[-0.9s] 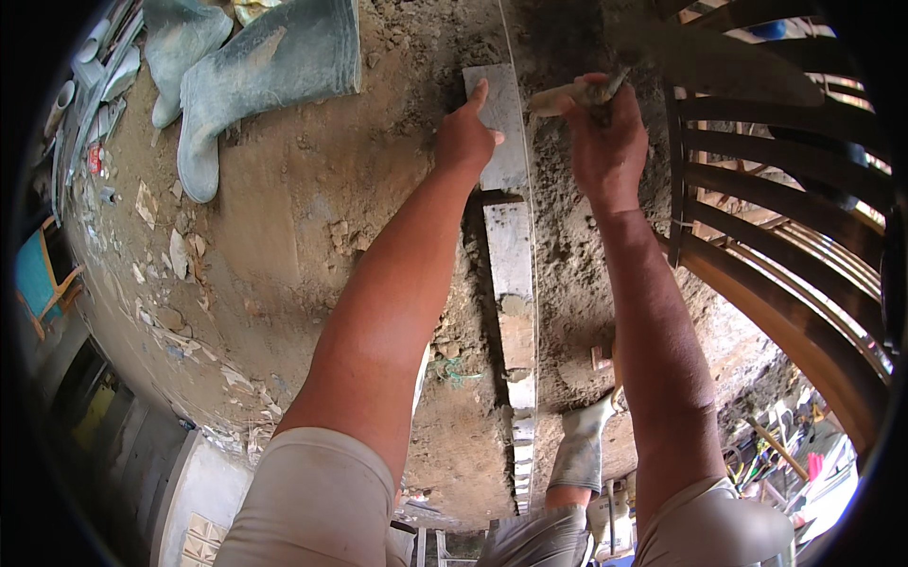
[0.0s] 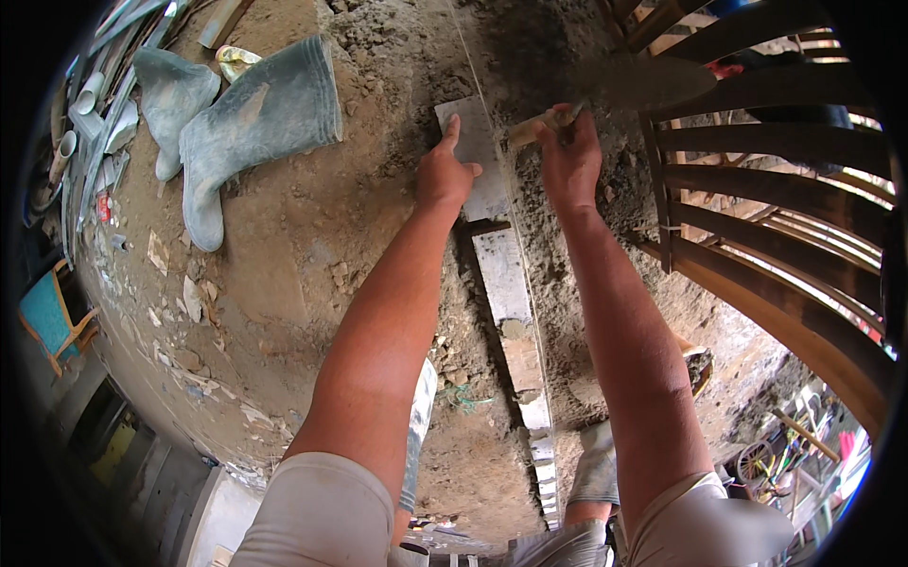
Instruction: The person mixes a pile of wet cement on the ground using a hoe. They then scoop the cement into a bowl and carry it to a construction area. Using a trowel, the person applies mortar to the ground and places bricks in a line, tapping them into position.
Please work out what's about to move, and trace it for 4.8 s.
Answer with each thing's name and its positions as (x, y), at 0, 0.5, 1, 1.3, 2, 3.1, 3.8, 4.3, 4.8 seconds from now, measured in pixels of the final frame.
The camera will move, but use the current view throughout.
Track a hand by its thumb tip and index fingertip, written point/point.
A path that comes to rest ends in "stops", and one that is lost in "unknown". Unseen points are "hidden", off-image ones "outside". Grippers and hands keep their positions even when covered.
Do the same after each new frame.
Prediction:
metal trowel with wooden handle: (627, 85) (625, 80) (616, 87) (589, 77) (567, 76) (661, 429) (647, 405) (656, 407) (533, 351)
left hand: (478, 170)/(453, 119) (481, 172)/(454, 120) (479, 176)/(462, 112) (474, 180)/(456, 117) (475, 179)/(459, 116) (607, 534)/(611, 493) (581, 502)/(580, 473) (583, 504)/(582, 472) (586, 523)/(593, 485)
right hand: (541, 126)/(556, 111) (530, 111)/(547, 99) (539, 133)/(553, 122) (519, 131)/(534, 119) (517, 136)/(528, 126) (649, 482)/(660, 471) (643, 434)/(633, 432) (651, 460)/(649, 447) (557, 391)/(553, 389)

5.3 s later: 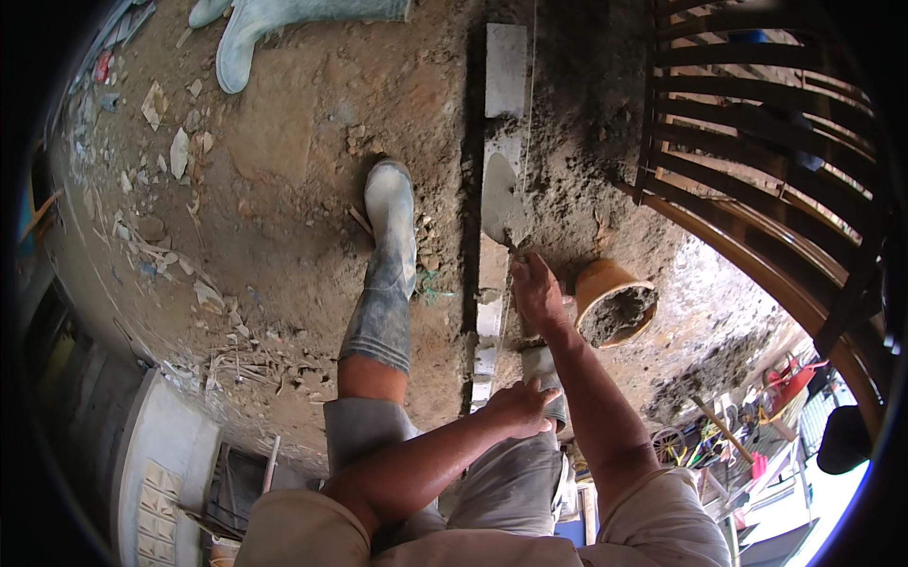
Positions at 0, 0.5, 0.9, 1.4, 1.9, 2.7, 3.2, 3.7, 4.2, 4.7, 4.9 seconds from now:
metal trowel with wooden handle: (502, 210) (528, 213) (535, 217) (526, 167) (514, 201) (493, 185) (495, 185) (497, 190) (534, 165) (530, 162) (530, 182)
left hand: (547, 427)/(556, 390) (525, 455)/(537, 419) (522, 450)/(535, 416) (527, 442)/(536, 409) (523, 450)/(532, 420) (529, 450)/(538, 421) (529, 450)/(537, 421) (525, 451)/(533, 422) (521, 449)/(531, 418) (525, 447)/(534, 415) (528, 445)/(535, 414)
right hand: (516, 263)/(520, 261) (525, 259)/(513, 263) (566, 241)/(548, 249) (549, 195)/(536, 202) (513, 264)/(520, 258) (495, 240)/(504, 236) (491, 241)/(503, 231) (496, 249)/(506, 239) (558, 192)/(547, 193) (549, 193)/(541, 189) (544, 227)/(545, 223)

